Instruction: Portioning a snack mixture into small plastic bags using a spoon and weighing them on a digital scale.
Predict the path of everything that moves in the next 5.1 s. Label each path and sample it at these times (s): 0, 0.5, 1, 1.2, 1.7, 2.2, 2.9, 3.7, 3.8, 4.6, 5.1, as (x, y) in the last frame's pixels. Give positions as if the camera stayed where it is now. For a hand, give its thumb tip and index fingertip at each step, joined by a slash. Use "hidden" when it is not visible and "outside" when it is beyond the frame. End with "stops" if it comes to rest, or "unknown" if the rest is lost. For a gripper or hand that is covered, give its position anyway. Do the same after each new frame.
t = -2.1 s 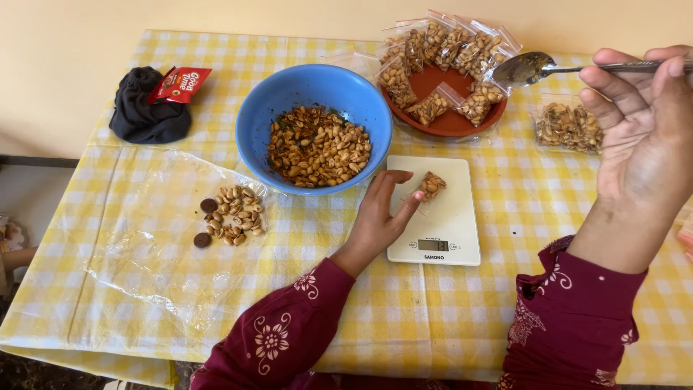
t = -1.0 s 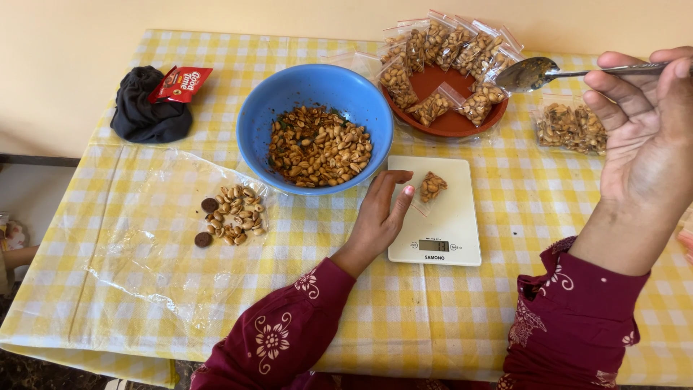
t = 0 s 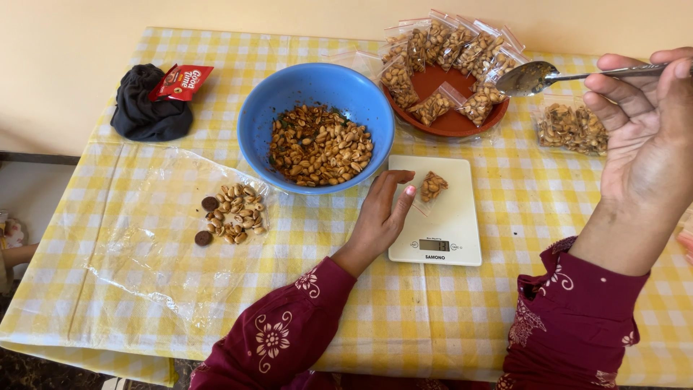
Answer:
metal spoon: (588, 76) (589, 76) (589, 77) (590, 77) (585, 78) (517, 116) (433, 149) (430, 154) (432, 152) (433, 142) (439, 137)
small clear zip bag of peanut mix: (431, 190) (431, 190) (431, 190) (431, 190) (431, 190) (406, 187) (402, 190) (404, 189) (403, 189) (402, 174) (401, 174)
left hand: (410, 189)/(414, 178) (411, 189)/(414, 178) (413, 191)/(412, 178) (437, 215)/(413, 174) (430, 212)/(413, 179) (419, 193)/(400, 163) (419, 195)/(392, 158) (420, 202)/(399, 154) (422, 203)/(400, 159) (410, 189)/(393, 153) (408, 187)/(388, 150)
right hand: (685, 60)/(656, 60) (685, 61)/(657, 59) (685, 61)/(657, 60) (683, 60)/(658, 60) (677, 62)/(651, 62) (561, 84)/(556, 88) (444, 140)/(439, 143) (444, 132)/(432, 137) (449, 128)/(437, 132) (453, 119)/(440, 123) (469, 106)/(459, 112)

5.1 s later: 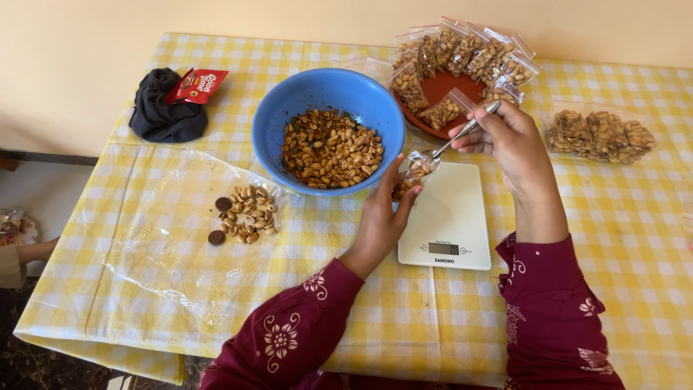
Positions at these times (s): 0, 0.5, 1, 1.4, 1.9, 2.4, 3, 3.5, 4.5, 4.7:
metal spoon: (450, 141) (460, 141) (472, 129) (406, 129) (535, 79) (562, 76) (592, 73) (601, 73) (595, 74) (595, 74)
small clear zip bag of peanut mix: (413, 177) (411, 180) (412, 180) (414, 194) (435, 199) stops
left hand: (420, 190)/(400, 154) (419, 191)/(403, 158) (419, 190)/(403, 159) (422, 197)/(416, 172) (440, 202)/(433, 192) (433, 195)/(420, 194) (414, 188)/(402, 174) (410, 190)/(398, 179) (399, 195)/(398, 198) (400, 195)/(398, 198)
right hand: (481, 111)/(470, 117) (491, 108)/(479, 113) (507, 99)/(497, 103) (430, 126)/(422, 123) (583, 77)/(573, 77) (618, 69)/(608, 75) (661, 67)/(644, 70) (672, 66)/(655, 69) (663, 68)/(649, 69) (664, 68)/(648, 71)

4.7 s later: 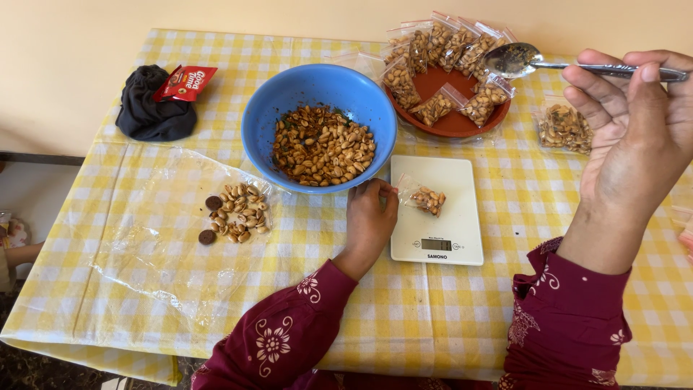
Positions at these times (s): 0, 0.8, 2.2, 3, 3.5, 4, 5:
metal spoon: (583, 67) (578, 68) (529, 120) (403, 167) (419, 156) (434, 113) (524, 75)
small clear zip bag of peanut mix: (424, 198) (428, 198) (410, 202) (385, 192) (388, 190) (391, 192) (434, 196)
left hand: (392, 192)/(390, 195) (411, 198)/(404, 189) (427, 206)/(406, 167) (407, 190)/(380, 159) (413, 191)/(381, 156) (411, 190)/(378, 159) (432, 210)/(420, 167)
right hand: (650, 61)/(635, 64) (644, 61)/(632, 64) (576, 82)/(563, 89) (414, 147)/(410, 153) (442, 121)/(429, 128) (475, 96)/(460, 97) (576, 70)/(561, 74)

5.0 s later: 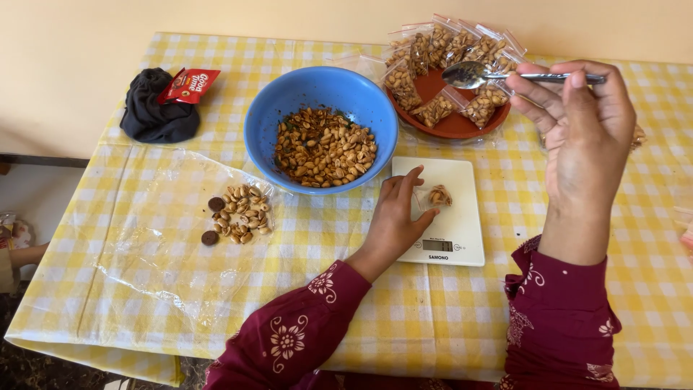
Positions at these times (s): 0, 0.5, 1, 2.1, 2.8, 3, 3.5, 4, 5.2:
metal spoon: (523, 76) (589, 67) (595, 67) (570, 94) (422, 176) (426, 175) (442, 164) (453, 152) (426, 117)
small clear zip bag of peanut mix: (434, 197) (429, 197) (429, 197) (421, 199) (415, 197) (419, 196) (421, 196) stops
left hand: (433, 211)/(421, 168) (432, 212)/(411, 171) (427, 207)/(406, 169) (428, 210)/(408, 160) (434, 212)/(407, 161) (431, 217)/(410, 157) (425, 213)/(410, 161) (424, 208)/(406, 160) (429, 202)/(423, 189)
right hand: (574, 71)/(560, 76) (660, 62)/(639, 62) (676, 64)/(646, 62) (642, 70)/(620, 71) (423, 161)/(427, 166) (432, 154)/(427, 164) (451, 135)/(442, 147) (474, 115)/(461, 125) (450, 117)/(439, 114)

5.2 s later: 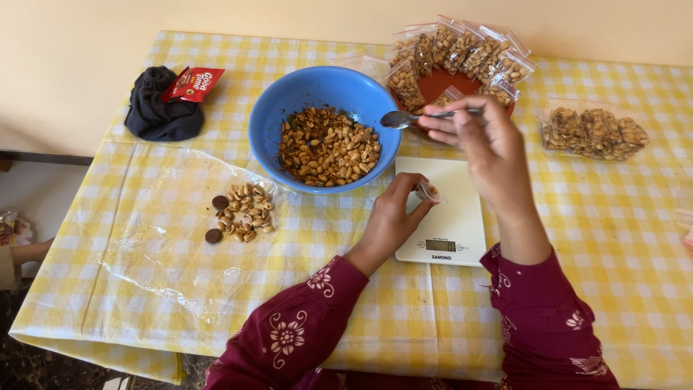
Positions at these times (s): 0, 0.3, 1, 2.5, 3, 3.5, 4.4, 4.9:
metal spoon: (431, 116) (482, 95) (606, 76) (385, 156) stops
small clear zip bag of peanut mix: (428, 192) (444, 204) (444, 206) (402, 202) (410, 210) (408, 210) (419, 230) (415, 229)
left hand: (433, 201)/(427, 188) (446, 211)/(446, 200) (446, 222)/(436, 188) (398, 189)/(392, 169) (418, 223)/(405, 189) (408, 224)/(397, 192) (416, 228)/(416, 226) (409, 228)/(409, 224)
right hand: (457, 116)/(445, 113) (524, 92)/(510, 92) (687, 75)/(659, 70) (432, 144)/(421, 134) (425, 201)/(421, 201) (406, 234)/(408, 211) (425, 237)/(423, 233) (425, 233)/(421, 233)

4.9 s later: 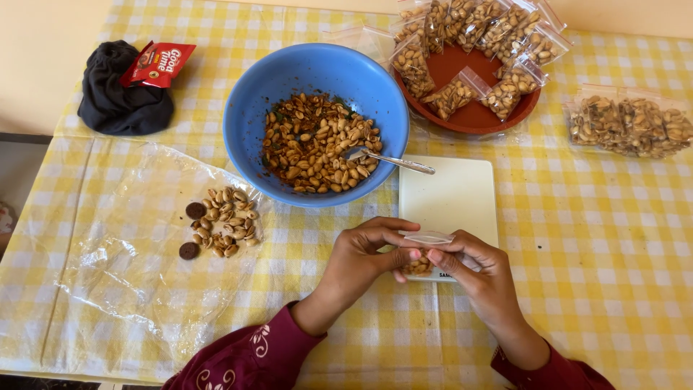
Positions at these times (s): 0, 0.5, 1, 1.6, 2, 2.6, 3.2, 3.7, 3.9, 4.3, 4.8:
right hand: (434, 257)/(429, 256) (435, 256)/(432, 242) (437, 254)/(432, 242) (434, 259)/(430, 240) (437, 259)/(434, 248) (441, 259)/(434, 248) (437, 261)/(429, 243) (436, 265)/(429, 259) (438, 268)/(433, 261) (445, 265)/(440, 258) (453, 260)/(448, 254)

